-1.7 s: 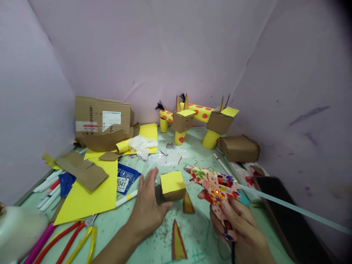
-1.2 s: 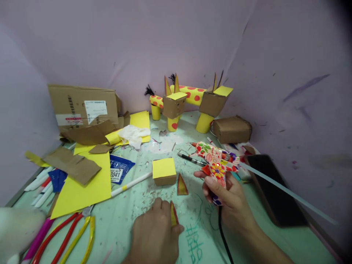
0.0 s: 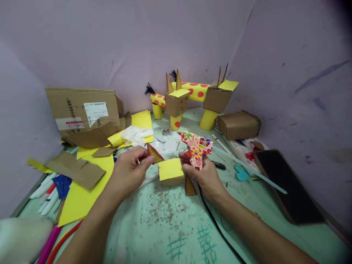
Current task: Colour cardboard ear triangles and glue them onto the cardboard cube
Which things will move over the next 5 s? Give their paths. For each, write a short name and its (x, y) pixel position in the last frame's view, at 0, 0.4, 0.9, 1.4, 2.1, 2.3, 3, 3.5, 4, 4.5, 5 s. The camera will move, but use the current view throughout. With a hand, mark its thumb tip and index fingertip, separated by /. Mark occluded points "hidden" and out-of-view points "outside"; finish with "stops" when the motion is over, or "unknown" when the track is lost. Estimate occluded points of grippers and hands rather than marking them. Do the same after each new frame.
floral hot glue gun: (196, 147) (197, 147) (192, 152) stops
coloured cardboard ear triangle: (154, 155) (156, 155) (161, 159) (162, 161) stops
left hand: (153, 157)/(147, 166) (154, 157)/(148, 166) (158, 161)/(154, 169) (159, 162)/(157, 169) (159, 164)/(165, 167) (160, 167)/(164, 168) (161, 168)/(164, 167) (162, 165)/(163, 168) stops
right hand: (182, 165)/(186, 153) (181, 170)/(187, 154) (178, 178)/(180, 157) stops

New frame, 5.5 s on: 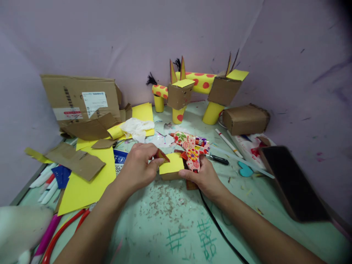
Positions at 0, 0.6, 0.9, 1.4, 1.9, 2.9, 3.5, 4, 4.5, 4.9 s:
floral hot glue gun: (192, 146) (192, 146) (192, 146) (192, 147) (191, 147) (205, 163) (198, 168) (198, 164) (199, 153) (201, 146)
left hand: (163, 159)/(164, 163) (159, 152)/(160, 149) (160, 157)/(161, 157) (156, 160)/(160, 162) (156, 159)/(162, 162) (159, 161)/(163, 159) (158, 161)/(162, 161) (156, 162)/(159, 164) (157, 163)/(161, 163) (158, 162)/(163, 160)
right hand: (177, 171)/(180, 152) (177, 171)/(181, 153) (177, 171)/(180, 152) (177, 171)/(180, 152) (177, 171)/(180, 152) (205, 181)/(201, 177) (201, 185)/(204, 190) (198, 183)/(215, 192) unknown

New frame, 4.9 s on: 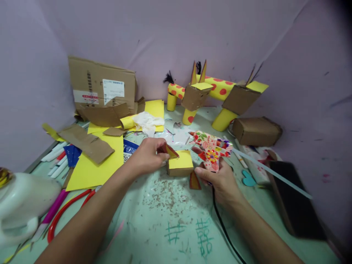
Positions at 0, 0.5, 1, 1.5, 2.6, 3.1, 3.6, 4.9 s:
floral hot glue gun: (212, 147) (200, 148) stops
left hand: (168, 157)/(173, 156) (169, 156)/(172, 154) (171, 159)/(170, 155) (169, 159)/(165, 156) (168, 155)/(168, 157) (168, 153)/(173, 158) (170, 152)/(175, 145) (171, 151)/(173, 154)
right hand: (193, 168)/(203, 160) (185, 169)/(192, 158) stops

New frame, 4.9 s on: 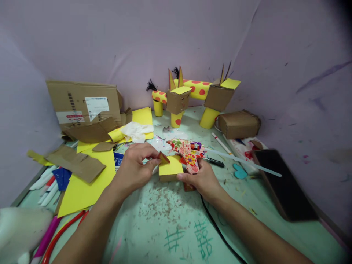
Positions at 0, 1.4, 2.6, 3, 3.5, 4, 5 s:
floral hot glue gun: (189, 151) (186, 151) (185, 150) (185, 150) (186, 150) (186, 150) (201, 150)
left hand: (158, 159)/(161, 162) (158, 160)/(159, 165) (158, 160)/(156, 167) (158, 160)/(153, 168) (158, 162)/(158, 163) (157, 161)/(160, 162) (158, 160)/(157, 166)
right hand: (175, 174)/(184, 162) (172, 175)/(182, 162) (172, 175)/(181, 162) (172, 175)/(181, 162) (172, 175)/(180, 161) (172, 174)/(180, 162) (204, 164)/(208, 167)

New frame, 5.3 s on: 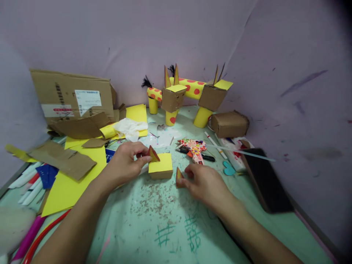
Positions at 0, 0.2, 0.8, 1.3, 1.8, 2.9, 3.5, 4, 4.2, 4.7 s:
coloured cardboard ear triangle: (179, 179) (179, 178) (189, 164) (186, 158) (183, 168) hidden hidden hidden hidden hidden
left hand: (151, 157)/(151, 162) (151, 157)/(153, 161) (151, 156)/(151, 161) (153, 155)/(154, 158) (151, 155)/(153, 159) (147, 160)/(151, 161) (148, 159)/(151, 163) (148, 159)/(152, 162) (147, 161)/(152, 162) (144, 156)/(149, 155)
right hand: (182, 179)/(187, 176) (174, 186)/(182, 179) (187, 162)/(186, 165) (183, 160)/(183, 158) (184, 168)/(181, 166) (158, 176)/(160, 157) (157, 173)/(157, 161) (157, 175)/(157, 160) (156, 173)/(157, 159) (156, 172)/(156, 159)

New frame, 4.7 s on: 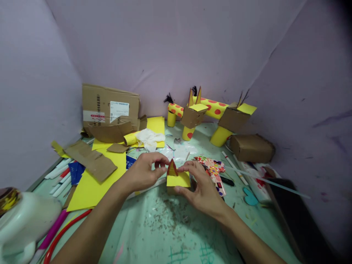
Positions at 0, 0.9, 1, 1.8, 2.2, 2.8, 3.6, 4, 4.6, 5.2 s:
coloured cardboard ear triangle: (172, 169) (182, 174) (180, 175) (176, 181) (176, 183) (181, 167) (174, 166) (174, 166) (174, 167) (173, 169)
small cardboard cube with yellow top: (179, 180) (198, 166) (196, 166) (195, 170) (196, 170) (195, 167) (182, 177) stops
left hand: (165, 168)/(170, 168) (180, 162)/(170, 181) (185, 169)/(173, 186) (188, 172)/(175, 185) (189, 173)/(174, 187) (165, 162)/(167, 155) (170, 164)/(171, 168) (172, 166)/(173, 168) (172, 170)/(174, 171) (170, 172)/(173, 174)
right hand: (175, 186)/(177, 173) (200, 173)/(198, 163) (199, 174)/(194, 166) (194, 175)/(195, 169) (193, 175)/(197, 170) (184, 178)/(194, 155) (177, 194)/(180, 164) (177, 196)/(180, 166) (177, 199)/(179, 167) (176, 200)/(179, 167)

